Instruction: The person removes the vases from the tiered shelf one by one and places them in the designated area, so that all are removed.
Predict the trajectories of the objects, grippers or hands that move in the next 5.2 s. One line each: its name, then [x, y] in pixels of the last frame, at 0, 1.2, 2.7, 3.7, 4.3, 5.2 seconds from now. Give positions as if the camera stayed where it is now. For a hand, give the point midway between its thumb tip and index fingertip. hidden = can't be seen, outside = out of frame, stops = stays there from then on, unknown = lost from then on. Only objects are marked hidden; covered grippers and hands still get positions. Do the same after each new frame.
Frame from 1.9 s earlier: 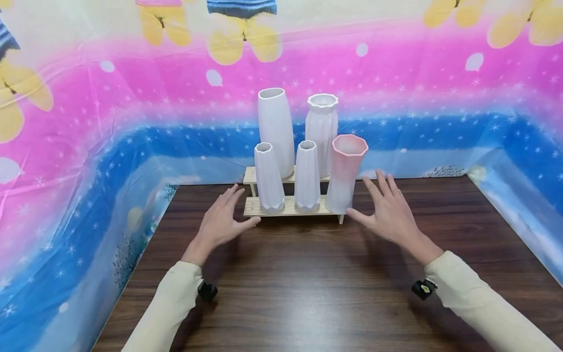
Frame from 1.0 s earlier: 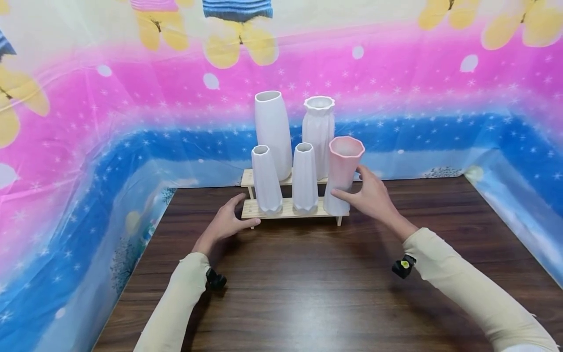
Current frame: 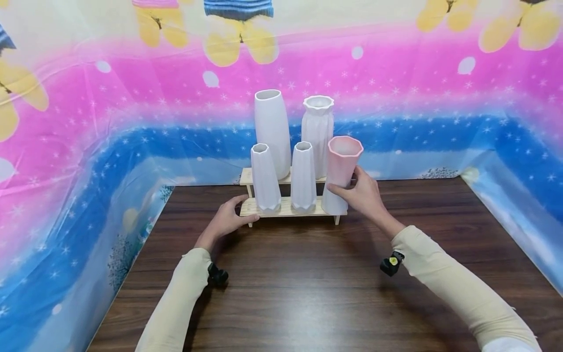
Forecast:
pink and white gradient vase: [340, 177] [351, 179] [404, 173] [428, 169] [436, 171] [440, 172]
right hand: [327, 177] [337, 180] [387, 176] [410, 170] [418, 170] [422, 172]

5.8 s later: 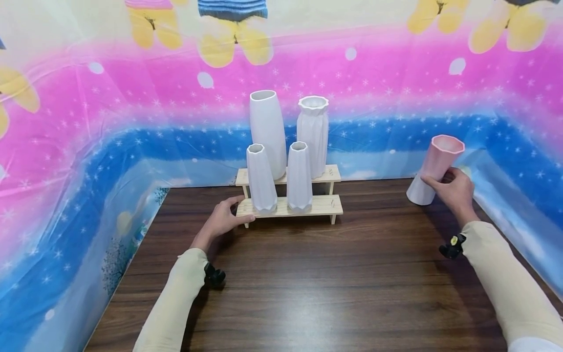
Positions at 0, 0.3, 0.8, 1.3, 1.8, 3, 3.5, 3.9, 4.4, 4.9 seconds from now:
right hand: [419, 173] [424, 174] [427, 174] [415, 167] [388, 161] [319, 160] [300, 169] [295, 171] [290, 175] [290, 175]

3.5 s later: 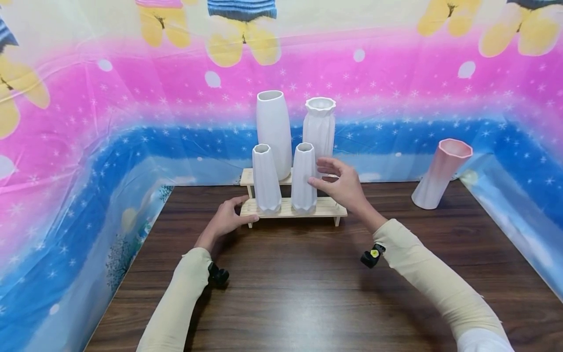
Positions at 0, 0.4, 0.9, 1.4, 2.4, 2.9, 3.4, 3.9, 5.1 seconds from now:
small white ribbed vase: [304, 179] [304, 179] [304, 178] [304, 179] [315, 179] [332, 179] [350, 180] [369, 180] [401, 177]
right hand: [306, 170] [300, 172] [295, 176] [295, 176] [305, 177] [322, 176] [339, 178] [357, 177] [387, 172]

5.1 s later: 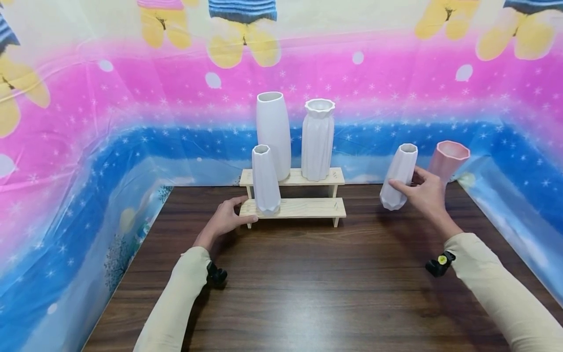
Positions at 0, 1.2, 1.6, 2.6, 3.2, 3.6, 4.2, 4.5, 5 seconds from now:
right hand: [386, 173] [388, 173] [392, 173] [398, 174] [401, 174] [389, 170] [356, 167] [338, 167] [309, 171]

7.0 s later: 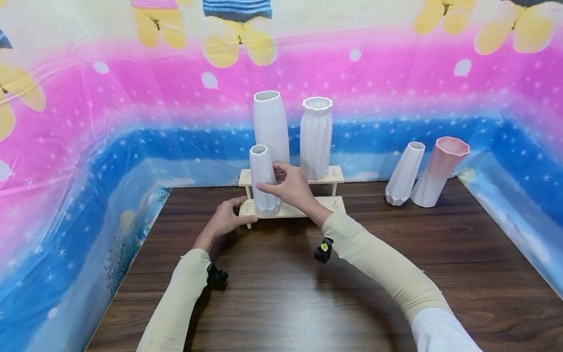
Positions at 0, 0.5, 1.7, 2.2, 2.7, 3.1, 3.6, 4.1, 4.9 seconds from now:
small white ribbed vase: [264, 181] [264, 183] [289, 187] [305, 187] [329, 186] [345, 182] [361, 179] [370, 175] [371, 177]
right hand: [258, 177] [257, 179] [284, 180] [299, 180] [323, 179] [337, 176] [353, 172] [362, 169] [364, 171]

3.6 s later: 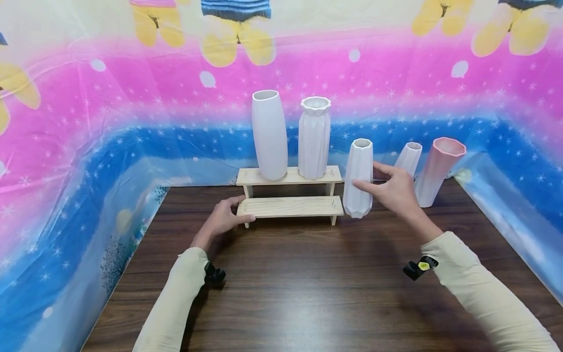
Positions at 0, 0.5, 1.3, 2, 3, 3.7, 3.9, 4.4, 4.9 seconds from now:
right hand: [351, 172] [360, 169] [362, 171] [361, 171] [365, 174] [365, 176] [362, 173] [347, 161] [331, 149]

